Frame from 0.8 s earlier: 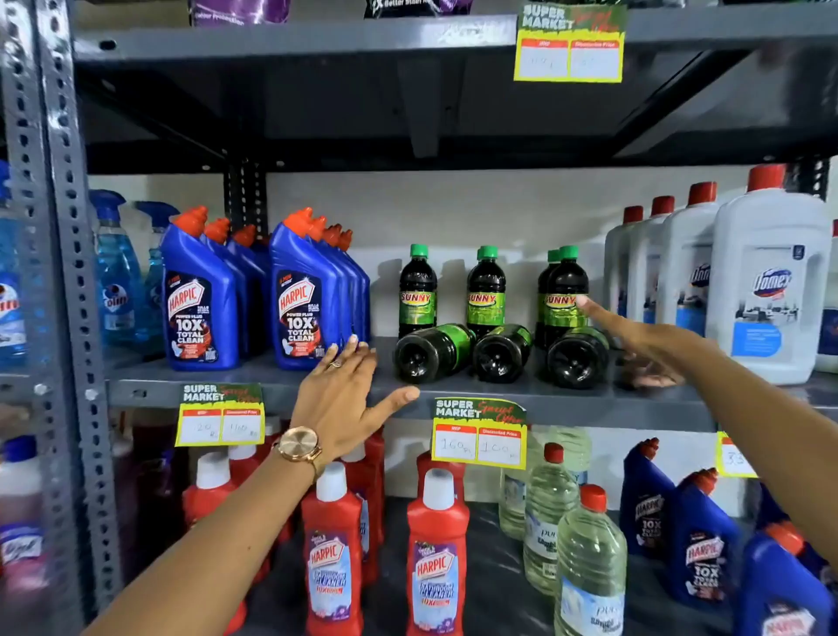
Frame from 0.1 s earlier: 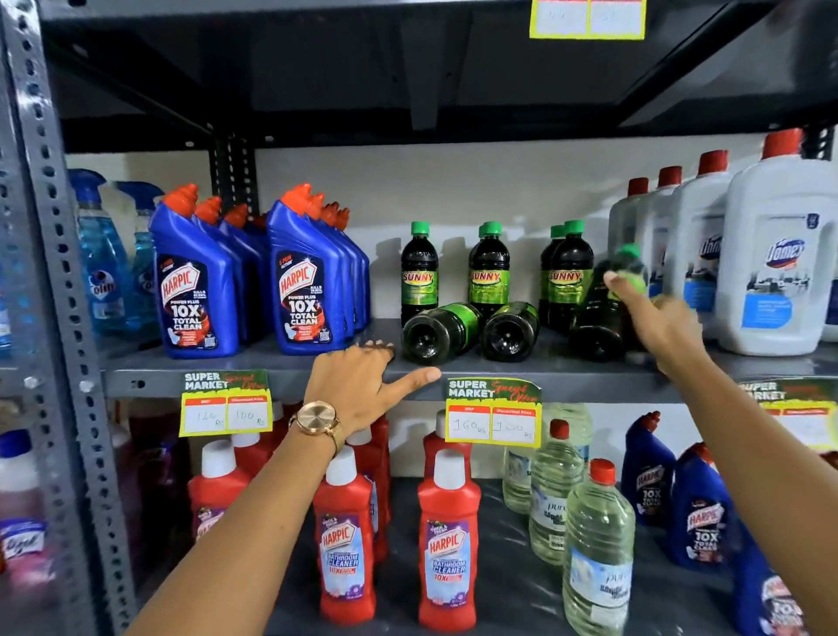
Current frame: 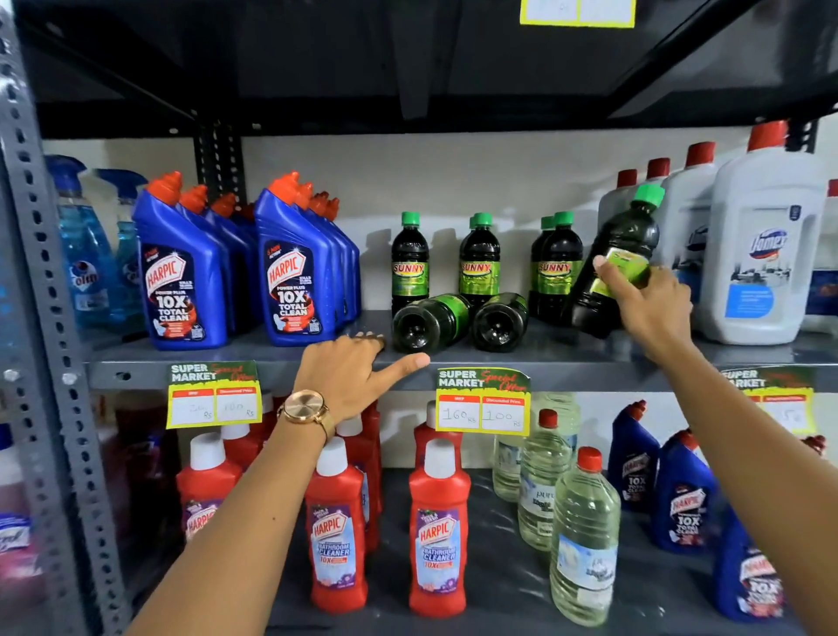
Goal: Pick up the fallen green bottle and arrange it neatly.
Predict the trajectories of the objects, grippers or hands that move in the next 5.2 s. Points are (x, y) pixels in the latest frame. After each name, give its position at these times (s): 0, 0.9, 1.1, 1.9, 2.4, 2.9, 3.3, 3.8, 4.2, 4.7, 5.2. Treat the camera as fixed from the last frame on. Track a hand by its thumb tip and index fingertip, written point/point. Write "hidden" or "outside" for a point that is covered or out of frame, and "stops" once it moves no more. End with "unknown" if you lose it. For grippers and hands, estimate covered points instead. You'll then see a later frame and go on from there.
dark Sunny bottle with green cap: (619, 262) (583, 273) stops
dark Sunny bottle with green cap: (500, 321) (500, 321) (500, 321) (500, 321) (500, 321) (508, 286) (495, 273) stops
left hand: (419, 361)/(376, 353) (420, 351)/(383, 349) (418, 351)/(386, 349) (417, 347)/(387, 347) (415, 342)/(386, 354) stops
right hand: (601, 257)/(626, 293) (552, 298)/(600, 279) (564, 307)/(586, 301) (554, 315)/(595, 302) (486, 274)/(527, 325) (494, 275)/(520, 303) (468, 293)/(519, 277) (472, 293)/(509, 289) (471, 293)/(502, 292) (474, 298)/(498, 295) (492, 257)/(524, 295)

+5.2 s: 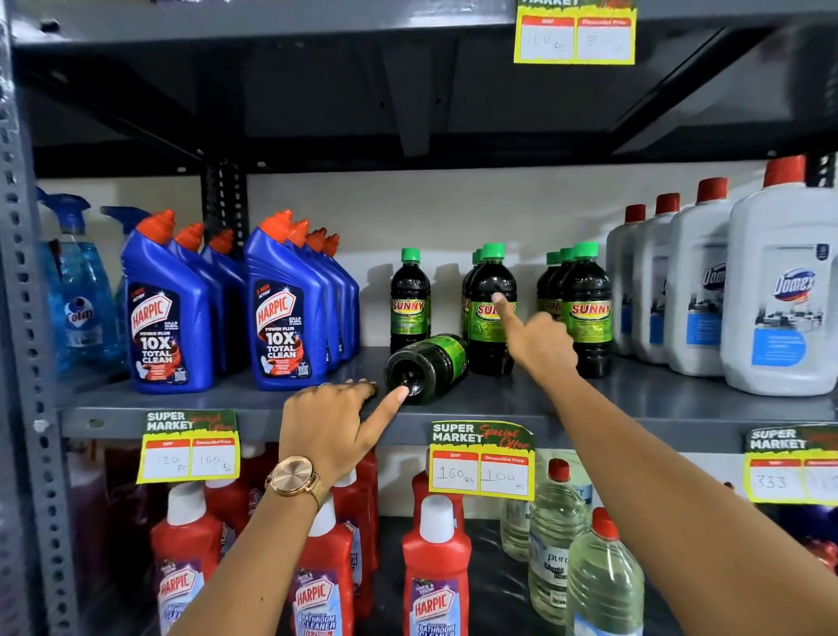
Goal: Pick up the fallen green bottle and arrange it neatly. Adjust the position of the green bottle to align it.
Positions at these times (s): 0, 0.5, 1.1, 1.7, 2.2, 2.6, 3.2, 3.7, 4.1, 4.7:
dark Sunny bottle with green cap: (427, 366) (426, 369) (403, 312) (411, 310) stops
left hand: (402, 388)/(372, 404) (404, 392)/(370, 405) (363, 390)/(355, 421) (368, 390)/(367, 404) (366, 393)/(360, 419) (367, 393)/(367, 411) (444, 363)/(400, 335) (434, 362)/(393, 338) stops
right hand: (493, 296)/(529, 335) (406, 339)/(431, 369) (385, 315)/(420, 312) (393, 345)/(408, 336) (381, 352)/(419, 329) (381, 348)/(427, 326) (464, 354)/(509, 337) (460, 364)/(493, 339) (468, 365)/(500, 342) (469, 366)/(501, 342)

